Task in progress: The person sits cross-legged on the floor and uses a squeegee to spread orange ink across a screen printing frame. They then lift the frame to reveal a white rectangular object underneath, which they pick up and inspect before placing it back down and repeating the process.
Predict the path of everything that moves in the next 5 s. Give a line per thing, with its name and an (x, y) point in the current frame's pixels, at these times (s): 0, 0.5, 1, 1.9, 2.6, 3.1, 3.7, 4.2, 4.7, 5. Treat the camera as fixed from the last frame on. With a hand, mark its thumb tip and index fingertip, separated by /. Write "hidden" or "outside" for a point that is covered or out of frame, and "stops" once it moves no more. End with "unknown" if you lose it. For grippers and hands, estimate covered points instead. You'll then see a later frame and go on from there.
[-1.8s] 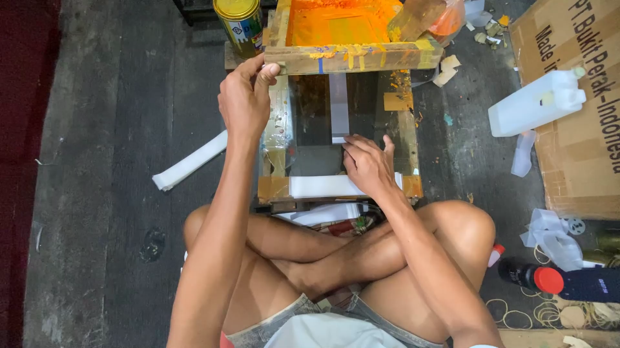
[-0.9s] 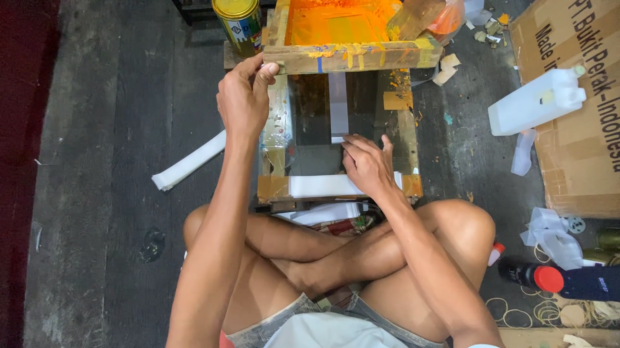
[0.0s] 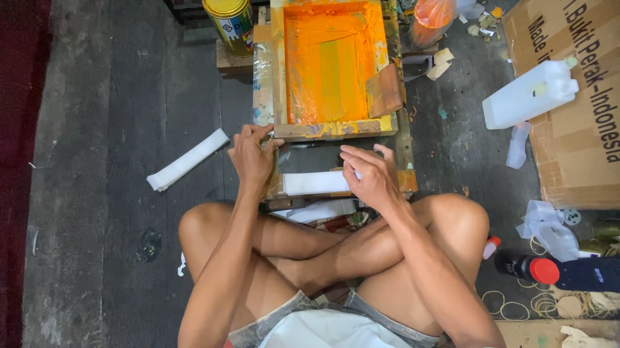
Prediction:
brown wooden squeegee: (386, 91) (386, 91) (386, 85) (329, 63) (333, 96) (331, 25) (336, 100) (335, 99) (333, 29) (331, 62)
left hand: (282, 142)/(273, 128) (288, 130)/(277, 124) (284, 88)/(277, 87) (277, 70)/(279, 81) (285, 89)/(279, 98) (292, 64)/(278, 68) (289, 79)/(276, 79) (290, 88)/(276, 88) (291, 65)/(278, 66) (287, 58)/(277, 61)
right hand: (347, 162)/(340, 156) (352, 155)/(344, 154) (385, 105)/(404, 96) (339, 80)/(331, 72) (343, 113)/(341, 92) (343, 48)/(343, 30) (346, 115)/(345, 98) (344, 111)/(342, 93) (344, 51)/(346, 36) (338, 81)/(341, 68)

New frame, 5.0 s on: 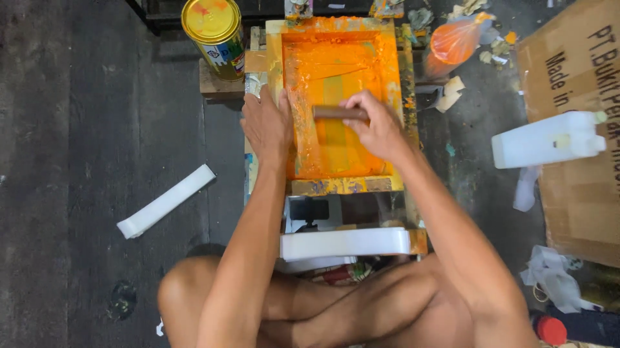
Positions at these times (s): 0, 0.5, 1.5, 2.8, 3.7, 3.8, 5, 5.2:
brown wooden squeegee: (340, 114) (345, 155) (343, 93) (339, 81) (342, 158) (341, 155) (339, 136) (342, 161)
left hand: (282, 89)/(269, 88) (286, 128)/(268, 124) (280, 79)/(268, 77) (284, 98)/(272, 98) (283, 128)/(269, 125) (284, 130)/(269, 126) (277, 100)/(263, 90) (280, 124)/(267, 113)
right hand: (342, 120)/(346, 107) (350, 164)/(354, 146) (345, 100)/(350, 85) (348, 92)/(351, 72) (347, 165)/(354, 147) (348, 163)/(354, 144) (344, 140)/(350, 131) (351, 166)/(353, 155)

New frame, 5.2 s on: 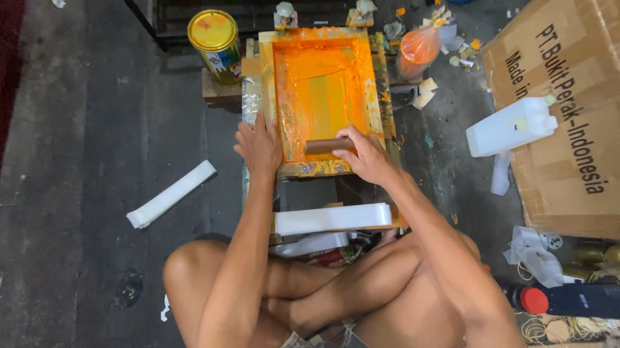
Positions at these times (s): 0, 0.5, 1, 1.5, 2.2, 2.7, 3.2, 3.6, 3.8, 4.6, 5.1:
brown wooden squeegee: (329, 146) (328, 136) (323, 72) (327, 130) (330, 132) (325, 76) (330, 133) (332, 138) (330, 133) (324, 85) (330, 137)
left hand: (274, 120)/(262, 112) (281, 119)/(264, 114) (279, 90)/(262, 81) (278, 102)/(259, 95) (279, 124)/(264, 116) (269, 93)/(263, 87) (274, 106)/(263, 103) (274, 121)/(263, 118) (271, 117)/(264, 115) (270, 85)/(265, 87) (275, 112)/(263, 113)
right hand: (338, 150)/(339, 140) (337, 141)/(333, 127) (331, 80)/(332, 63) (334, 134)/(333, 124) (338, 139)/(336, 124) (333, 85)/(333, 70) (337, 138)/(335, 126) (340, 145)/(340, 131) (339, 138)/(339, 124) (329, 91)/(330, 80) (340, 141)/(337, 129)

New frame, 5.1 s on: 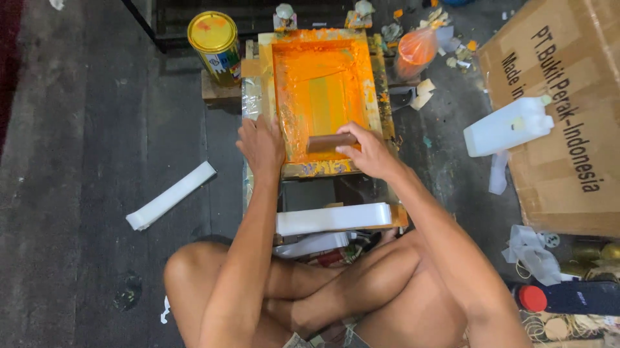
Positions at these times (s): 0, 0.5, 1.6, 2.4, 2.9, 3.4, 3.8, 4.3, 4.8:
brown wooden squeegee: (332, 143) (332, 135) (330, 139) (329, 109) (326, 96) (331, 153) (330, 142) (323, 90) (331, 128)
left hand: (276, 118)/(264, 119) (276, 118)/(267, 118) (276, 110)/(266, 111) (272, 105)/(266, 106) (274, 94)/(263, 87) (277, 124)/(267, 122) (276, 128)/(266, 123) (274, 100)/(263, 94) (271, 104)/(267, 100)
right hand: (341, 148)/(339, 135) (341, 139)/(339, 128) (336, 144)/(334, 131) (338, 116)/(335, 98) (333, 103)/(331, 91) (341, 160)/(338, 146) (339, 149)/(335, 132) (333, 99)/(330, 84) (335, 132)/(332, 120)

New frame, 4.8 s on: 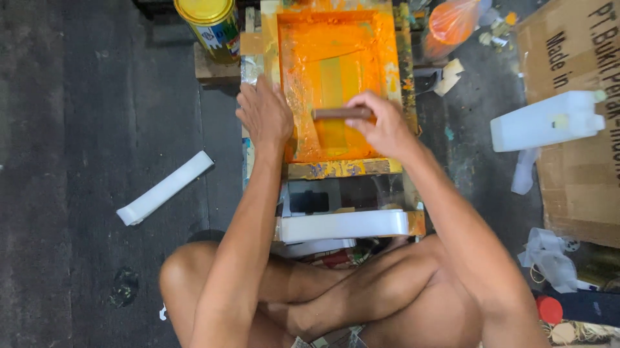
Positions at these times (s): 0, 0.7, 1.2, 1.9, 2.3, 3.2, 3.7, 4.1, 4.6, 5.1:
brown wooden squeegee: (342, 114) (340, 117) (337, 59) (343, 132) (337, 125) (338, 86) (342, 131) (343, 116) (393, 103) (393, 107)
left hand: (271, 82)/(267, 76) (278, 110)/(269, 104) (276, 72)/(266, 65) (285, 109)/(269, 103) (281, 114)/(267, 109) (280, 81)/(265, 72) (282, 118)/(270, 112) (282, 122)/(271, 117) (282, 121)/(271, 116) (287, 142)/(274, 135)
right hand: (346, 119)/(344, 105) (349, 126)/(347, 107) (346, 67)/(347, 49) (351, 145)/(351, 128) (348, 134)/(345, 116) (343, 90)/(345, 81) (353, 144)/(350, 124) (351, 130)/(348, 110) (394, 125)/(416, 106) (398, 133)/(430, 113)

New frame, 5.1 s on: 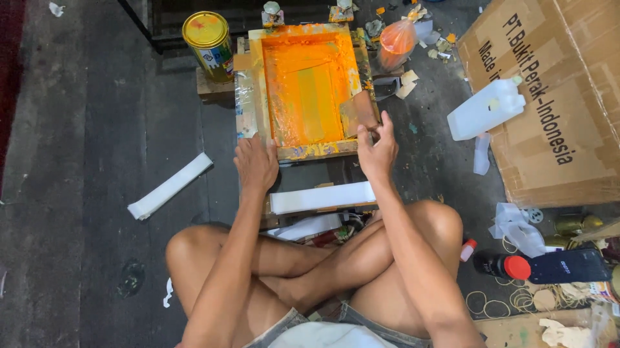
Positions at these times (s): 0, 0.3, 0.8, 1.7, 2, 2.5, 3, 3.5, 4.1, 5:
wooden screen printing frame with orange ink: (308, 92) (306, 94) (311, 61) (311, 76) (308, 91) (317, 79) stops
thin translucent white strip: hidden hidden (313, 134) (339, 153) (324, 144) (220, 138) (135, 167) (155, 174) (164, 175) (170, 175)
left hand: (270, 140)/(260, 138) (280, 161)/(259, 138) (268, 102)/(243, 85) (277, 141)/(257, 121) (274, 165)/(256, 142) (160, 162)/(182, 175) (141, 178)/(158, 180) (127, 197)/(118, 197) (129, 197)/(113, 197) (152, 205)/(143, 188)
right hand: (361, 128)/(385, 111) (356, 154)/(354, 149) (325, 180)/(316, 167) (398, 134)/(391, 128) (377, 132)/(373, 123) (239, 130)/(245, 102) (168, 191)/(185, 161) (181, 146)/(184, 147) (194, 152)/(201, 136) (203, 160)/(187, 151)

